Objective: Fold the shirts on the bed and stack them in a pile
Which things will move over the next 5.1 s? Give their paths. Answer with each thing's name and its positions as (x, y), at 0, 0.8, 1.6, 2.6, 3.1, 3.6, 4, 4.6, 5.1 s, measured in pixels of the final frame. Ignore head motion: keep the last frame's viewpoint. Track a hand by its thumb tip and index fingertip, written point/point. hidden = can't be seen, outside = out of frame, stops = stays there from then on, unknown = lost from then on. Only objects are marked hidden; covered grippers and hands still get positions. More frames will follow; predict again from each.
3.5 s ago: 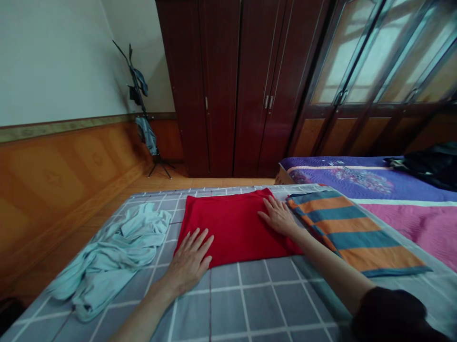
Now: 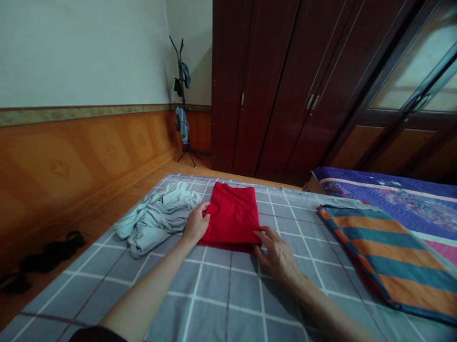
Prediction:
red shirt: (231, 217) (252, 275) (252, 264) (253, 262) (251, 261) (253, 265) (249, 269) (249, 269) (251, 272)
left hand: (208, 215)/(210, 204) (217, 280)/(213, 248) (257, 266)/(258, 247) (256, 264)/(259, 246) (256, 264)/(259, 246) (253, 256)/(250, 234) (242, 248)/(234, 225) (257, 257)/(240, 222) (272, 268)/(261, 236)
right hand: (259, 245)/(252, 233) (317, 324)/(294, 306) (263, 219)/(259, 217) (260, 217)/(258, 219) (263, 212)/(261, 216) (256, 219)/(253, 219) (245, 233)/(239, 224) (247, 229)/(243, 213) (265, 210)/(270, 221)

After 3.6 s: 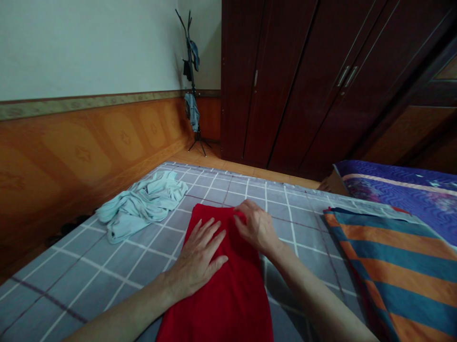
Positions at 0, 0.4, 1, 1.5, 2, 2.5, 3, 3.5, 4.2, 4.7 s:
red shirt: (225, 268) (220, 271) (220, 271) (222, 274) (221, 257) (221, 256) (220, 257) (220, 253) (220, 277) (220, 277)
left hand: (226, 258)/(227, 233) (217, 247)/(214, 221) (230, 260)/(220, 218) (240, 277)/(240, 237) (267, 338)/(265, 333) outside (276, 332)/(285, 306) (259, 300)/(263, 261) (215, 262)/(216, 229) (214, 270)/(207, 228)
right hand: (238, 217)/(235, 216) (223, 231)/(219, 220) (227, 226)/(228, 209) (253, 207)/(260, 220) (249, 210)/(249, 214) (249, 206)/(247, 209) (245, 213)/(242, 215) (237, 212)/(233, 210) (220, 232)/(215, 219) (217, 272)/(218, 235)

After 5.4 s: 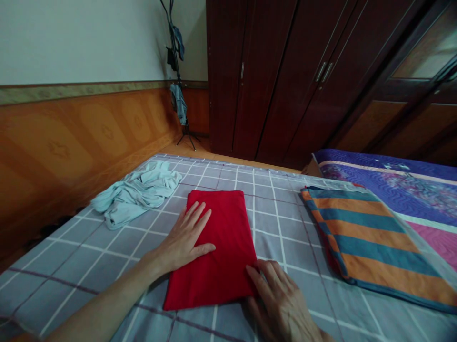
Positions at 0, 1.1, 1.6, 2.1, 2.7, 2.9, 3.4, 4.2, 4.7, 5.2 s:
red shirt: (216, 244) (216, 241) (217, 240) (216, 247) (218, 248) (217, 250) (214, 244) (216, 239) (275, 232) (398, 237)
right hand: (257, 291)/(244, 269) (259, 298)/(243, 262) (262, 299)/(248, 291) (248, 306)/(246, 316) (244, 312)/(245, 320) (244, 314)/(245, 321) (260, 276)/(261, 278) (259, 292)/(253, 286) (330, 288)/(327, 283) outside

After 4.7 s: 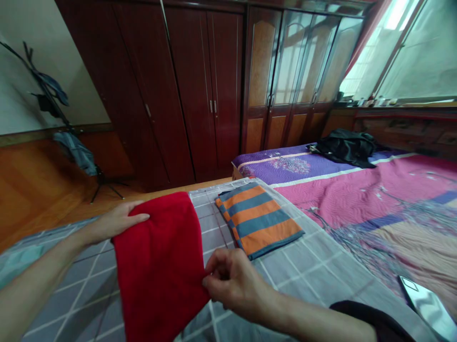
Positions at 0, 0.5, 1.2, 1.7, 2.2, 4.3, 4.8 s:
red shirt: (163, 261) (255, 207) (197, 201) stops
pale mint T-shirt: (18, 263) (18, 263) (18, 263) (18, 263) outside outside outside
left hand: (154, 216)/(158, 211) (229, 176)/(227, 174) (132, 241)/(133, 230) (41, 294)/(26, 279) (1, 306)/(15, 298) outside (86, 299)/(91, 291)
right hand: (207, 283)/(205, 280) (294, 214)/(295, 219) (248, 203)/(252, 185) unknown

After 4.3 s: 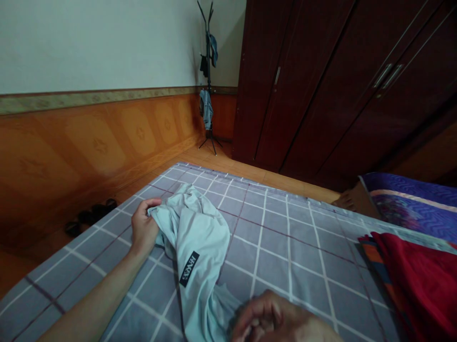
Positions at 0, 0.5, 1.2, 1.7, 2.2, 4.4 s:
pale mint T-shirt: (194, 249) (198, 256) (230, 291) (203, 281) (202, 286) (213, 318)
left hand: (165, 210)/(163, 203) (213, 256)/(215, 250) (223, 337)/(230, 275) (151, 231)/(158, 220) (165, 305)/(190, 283) (150, 243)/(169, 239)
right hand: outside/(237, 334) (259, 282)/(247, 265) (264, 257)/(266, 236) (256, 266)/(253, 245) (222, 325)/(229, 263) unknown

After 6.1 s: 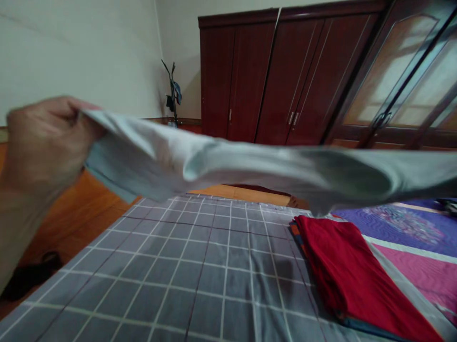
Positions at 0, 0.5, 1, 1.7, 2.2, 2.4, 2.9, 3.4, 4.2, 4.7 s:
pale mint T-shirt: hidden hidden (215, 284) (227, 266) (227, 261) (228, 257) (227, 252) (228, 246) stops

